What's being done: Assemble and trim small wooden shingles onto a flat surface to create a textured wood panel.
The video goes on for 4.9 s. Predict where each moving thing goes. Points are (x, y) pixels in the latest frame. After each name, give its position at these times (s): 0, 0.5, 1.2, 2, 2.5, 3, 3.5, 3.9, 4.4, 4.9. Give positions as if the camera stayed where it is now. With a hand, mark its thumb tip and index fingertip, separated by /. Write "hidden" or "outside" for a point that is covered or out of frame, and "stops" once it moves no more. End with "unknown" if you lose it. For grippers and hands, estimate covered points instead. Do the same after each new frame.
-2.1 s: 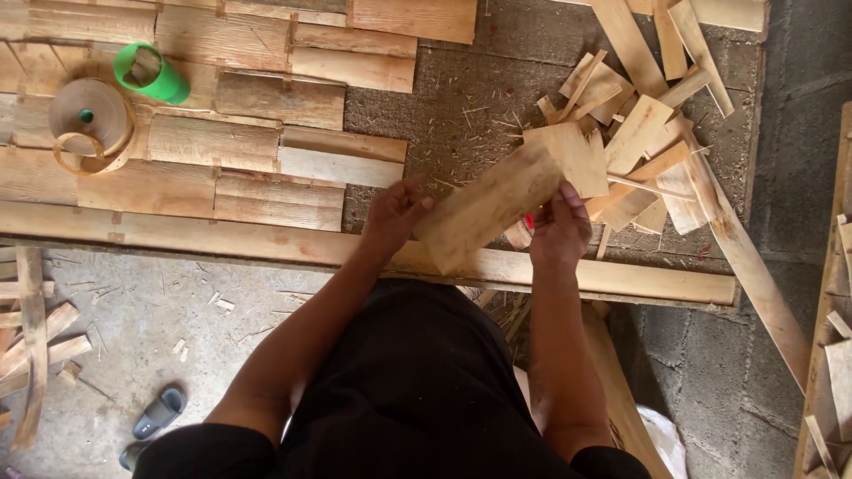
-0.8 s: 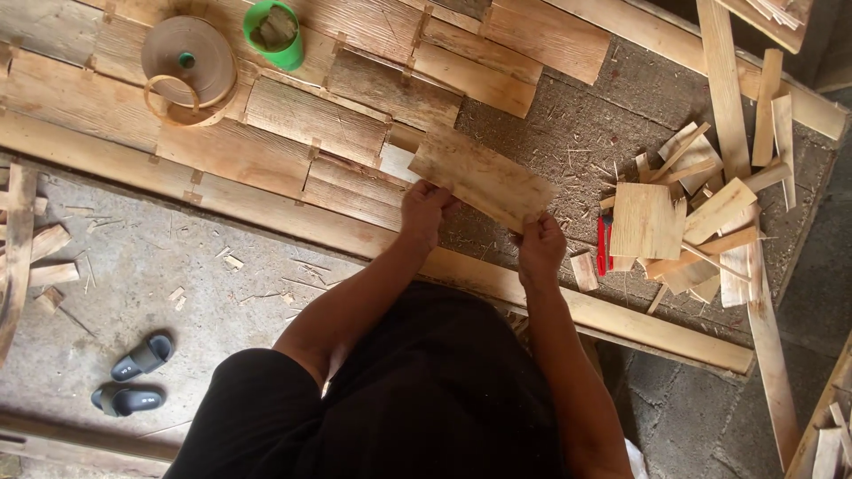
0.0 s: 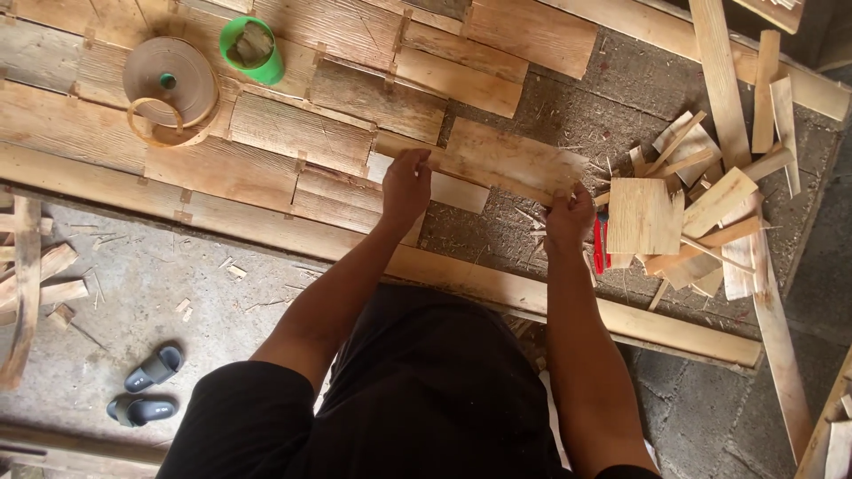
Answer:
rectangular wooden shingle: (513, 162) (513, 128) (510, 128) (508, 122) (508, 124) (509, 124) (508, 128) (509, 131) (507, 134) (505, 138)
red utility knife: (598, 243) (598, 243) (598, 243) (598, 243) (598, 243) (598, 243) (598, 243) (599, 232) (593, 235) (579, 214)
left hand: (424, 163)/(427, 151) (432, 143)/(447, 127) (451, 124)/(453, 96) (433, 140)/(446, 135) (430, 142)/(434, 150) (489, 167)/(499, 136) (493, 175)/(497, 137) (488, 169)/(498, 140) (484, 165)/(488, 150) (474, 166)/(485, 156)
right hand: (560, 188)/(569, 176) (556, 153)/(565, 144) (549, 157)/(564, 152) (514, 150)/(532, 115) (511, 152)/(529, 118) (510, 154)/(527, 120) (567, 197)/(585, 177) (586, 246)/(612, 233) (587, 244)/(612, 236) (583, 224)/(582, 215)

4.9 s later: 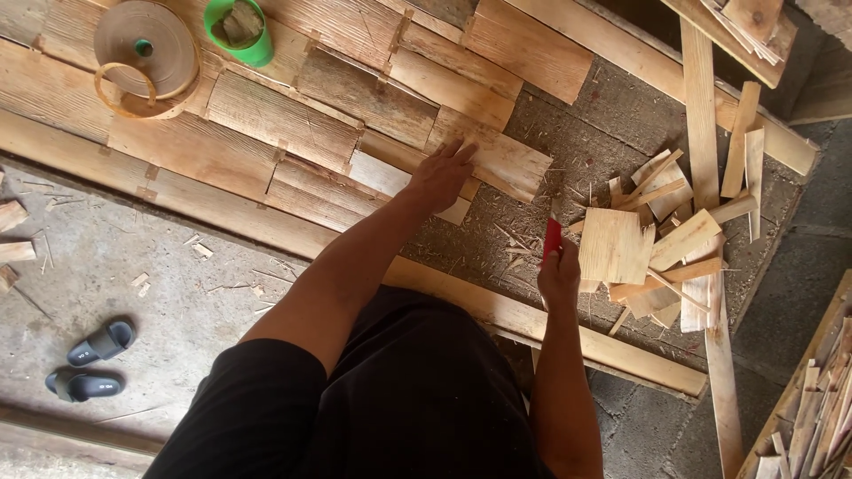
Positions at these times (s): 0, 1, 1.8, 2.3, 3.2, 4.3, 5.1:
rectangular wooden shingle: (489, 156) (487, 154) (490, 155) (496, 157) (529, 185) (522, 173) (523, 171)
red utility knife: (552, 238) (544, 201) (556, 196) (578, 195) (662, 210) (605, 151) (593, 146)
left hand: (455, 180)/(467, 172) (450, 177)/(470, 163) (451, 173)/(465, 156) (452, 171)/(461, 166) (492, 194)/(499, 191) (492, 224)/(516, 188) (488, 231)/(516, 186)
right hand: (554, 250)/(555, 241) (528, 206)/(538, 201) (524, 207)/(538, 196) (540, 192)/(552, 193) (593, 198)/(601, 191) (541, 173)/(562, 143) (531, 179)/(559, 140)

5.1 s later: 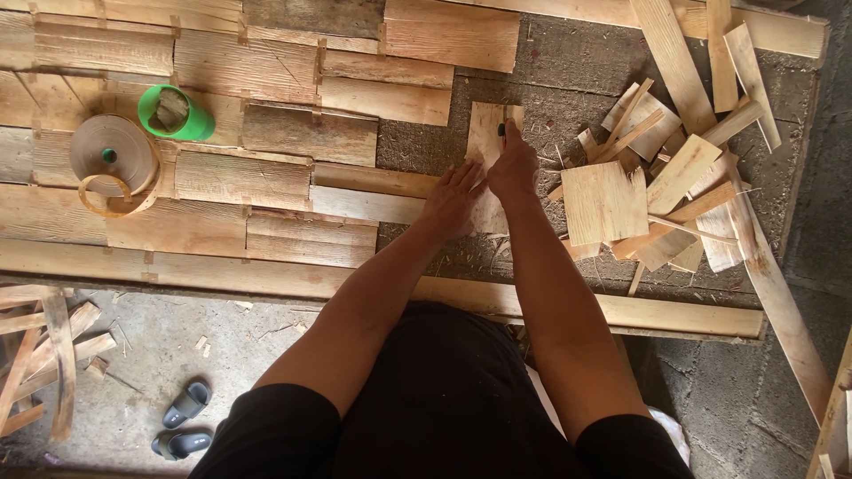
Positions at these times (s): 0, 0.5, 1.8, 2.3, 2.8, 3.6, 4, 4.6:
red utility knife: (505, 134) (502, 148) (498, 187) (494, 194) (493, 208) (488, 237) (491, 272) (527, 219)
left hand: (472, 230)/(486, 176) (472, 230)/(488, 176) (473, 233)/(489, 178) (470, 228)/(487, 176) (471, 227)/(486, 176) (471, 232)/(485, 179) (468, 227)/(485, 177) (465, 223)/(478, 194)
right hand: (498, 165)/(514, 117) (494, 178)/(510, 134) (500, 203)/(503, 172) (494, 213)/(503, 181) (492, 229)/(500, 198) (489, 254)/(496, 223) (492, 293)/(496, 260) (519, 227)/(534, 216)

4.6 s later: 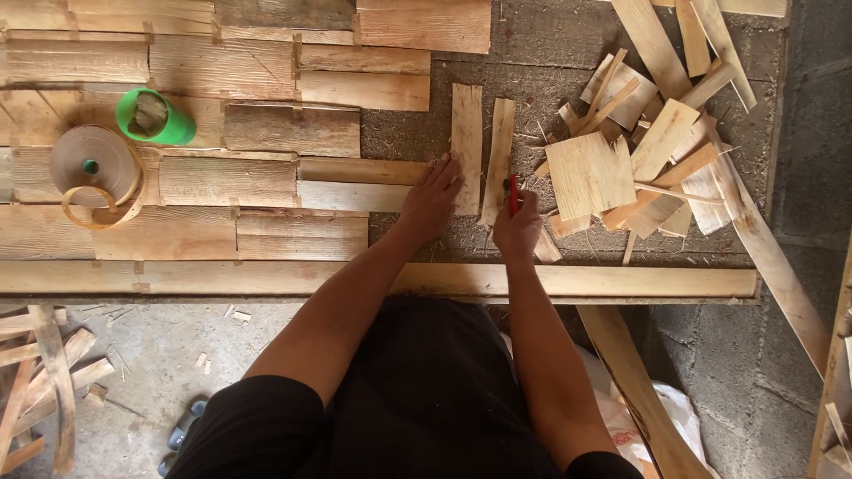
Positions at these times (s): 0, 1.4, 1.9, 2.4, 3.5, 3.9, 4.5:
rectangular wooden shingle: (466, 148) (460, 143) (462, 144) (465, 143) (463, 149) (464, 152) (501, 150)
red utility knife: (513, 197) (478, 138) (477, 148) (478, 175) (507, 221) (501, 178) (504, 185)
left hand: (452, 206)/(461, 176) (457, 194)/(469, 156) (460, 196)/(471, 155) (457, 195)/(471, 156) (453, 194)/(469, 160) (434, 189)/(437, 175) (459, 205)/(440, 188)
right hand: (505, 205)/(518, 194) (480, 155)/(485, 122) (479, 165)/(486, 133) (480, 192)/(484, 163) (497, 256)/(494, 222) (471, 206)/(483, 182) (482, 195)/(484, 195)

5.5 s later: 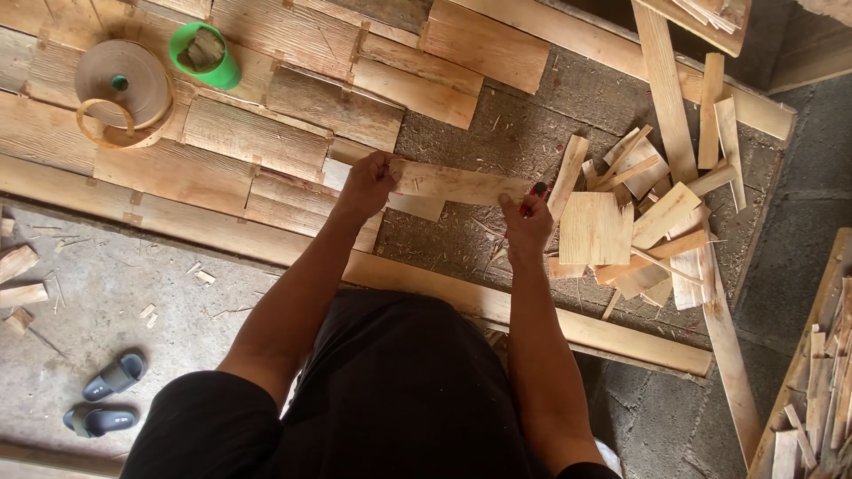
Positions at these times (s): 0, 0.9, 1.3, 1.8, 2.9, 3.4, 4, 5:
rectangular wooden shingle: (463, 185) (470, 176) (471, 176) (476, 162) stops
red utility knife: (537, 193) (516, 217) (514, 217) (548, 196) (474, 164) (476, 182) (476, 160) (474, 175)
left hand: (399, 172)/(401, 165) (418, 162)/(419, 143) (419, 163)/(418, 143) (431, 148)/(425, 120) (458, 202)/(463, 166) stops
right hand: (506, 195)/(515, 198) (527, 192)/(519, 193) (529, 187)/(518, 188) (532, 206)/(532, 195) (482, 190)/(480, 155) (485, 208)/(480, 174) (481, 183)/(484, 152) (486, 199)/(477, 171)

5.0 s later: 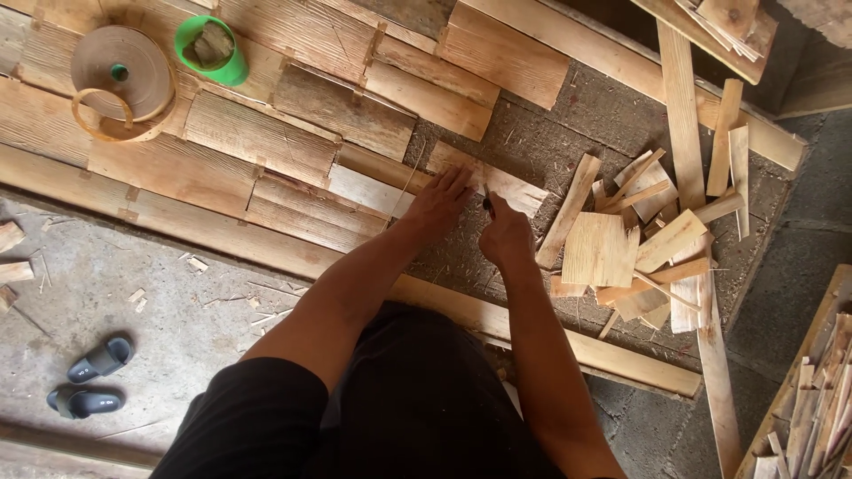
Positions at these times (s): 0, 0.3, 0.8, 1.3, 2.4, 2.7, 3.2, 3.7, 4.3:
rectangular wooden shingle: (487, 178) (487, 179) (487, 181) (486, 183) (475, 177) (479, 160) (460, 170) stops
red utility knife: (489, 204) (494, 208) (491, 266) (498, 279) stops
left hand: (461, 217)/(473, 183) (463, 217)/(475, 184) (443, 197)/(456, 182) (407, 200)/(404, 193) (413, 212)/(409, 198) (411, 210)/(405, 194) (409, 213)/(403, 186) (411, 212)/(405, 185) (415, 203)/(410, 175)
right hand: (495, 225)/(488, 195) (495, 229)/(499, 198) (498, 273)/(505, 267) (502, 210)/(496, 195) (500, 198)/(505, 188) (507, 191)/(507, 190) (489, 191)/(489, 185) (491, 186)/(493, 170) (487, 198)/(492, 170)

